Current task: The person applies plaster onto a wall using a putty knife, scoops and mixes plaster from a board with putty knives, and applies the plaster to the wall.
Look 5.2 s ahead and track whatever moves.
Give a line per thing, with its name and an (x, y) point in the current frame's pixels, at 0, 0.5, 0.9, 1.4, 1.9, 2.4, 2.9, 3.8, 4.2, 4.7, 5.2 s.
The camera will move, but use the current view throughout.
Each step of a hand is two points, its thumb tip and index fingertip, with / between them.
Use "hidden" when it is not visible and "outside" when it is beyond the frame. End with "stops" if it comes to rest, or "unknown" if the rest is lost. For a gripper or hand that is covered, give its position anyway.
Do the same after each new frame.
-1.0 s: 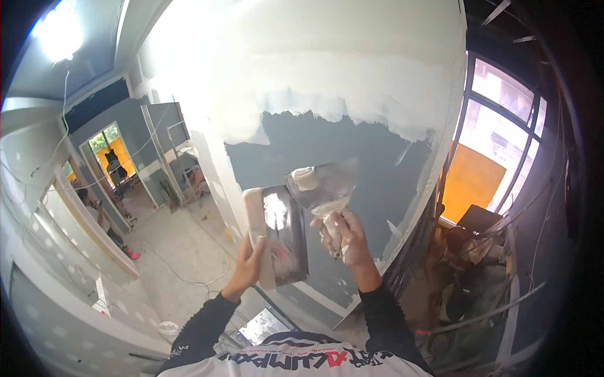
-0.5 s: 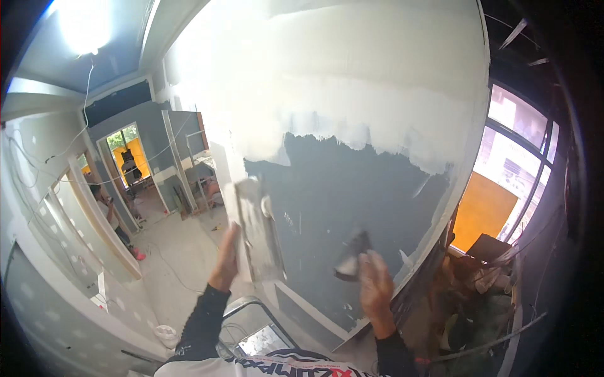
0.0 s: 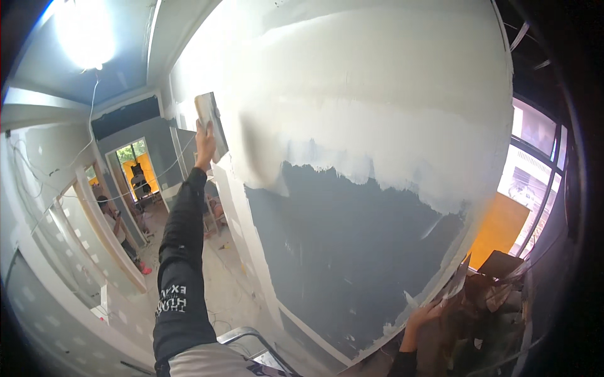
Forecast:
wide steel skimming blade with wooden grip: (211, 127) (220, 103) (227, 99) (265, 97) (396, 127) (277, 260) (283, 303) (245, 267) (282, 309) (228, 222) (215, 133)
plaster-covered putty knife: (456, 283) (460, 306) (455, 306) (447, 284) (450, 291) (367, 333) (347, 268) (315, 317) (303, 315) (455, 309) hidden
left hand: (210, 122)/(199, 119) (220, 95)/(212, 93) (232, 99)/(230, 91) (269, 100)/(263, 81) (385, 160)/(373, 113) (260, 264)/(266, 255) (269, 302)/(273, 293) (226, 274)/(233, 267) (258, 302)/(269, 298) (222, 226)/(225, 215) (218, 135)/(211, 127)
right hand: (439, 299)/(448, 294) (435, 310)/(447, 307) (433, 313)/(445, 309) (437, 297)/(447, 288) (441, 289)/(450, 279) (370, 357)/(366, 349) (347, 301)/(340, 294) (324, 341)/(321, 334) (331, 331)/(324, 317) (434, 324)/(443, 316) (431, 312)/(435, 307)

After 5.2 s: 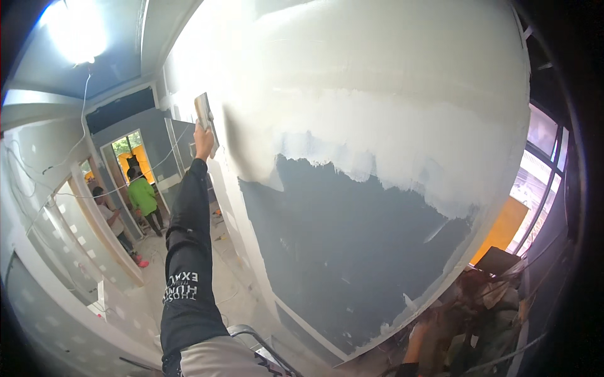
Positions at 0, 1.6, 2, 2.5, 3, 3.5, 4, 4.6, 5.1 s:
wide steel skimming blade with wooden grip: (207, 124) (315, 151) (211, 108) (239, 102) (315, 110) (516, 234) (328, 259) (314, 302) (219, 124)
plaster-covered putty knife: hidden (439, 294) (437, 286) (440, 288) (437, 287) (461, 315) (373, 338) (346, 317) (392, 338)
left hand: (210, 126)/(202, 119) (321, 173)/(315, 156) (214, 106)/(208, 104) (244, 102)/(237, 98) (326, 124)/(316, 114) (473, 264)/(473, 230) (310, 268)/(318, 254) (287, 292)/(304, 286) (215, 118)/(212, 111)
right hand: (428, 311)/(432, 305) (430, 306)/(433, 296) (424, 299)/(427, 289) (426, 299)/(429, 291) (425, 298)/(428, 291) (442, 318)/(441, 312) (380, 361)/(369, 353) (371, 345)/(360, 328) (388, 359)/(398, 342)

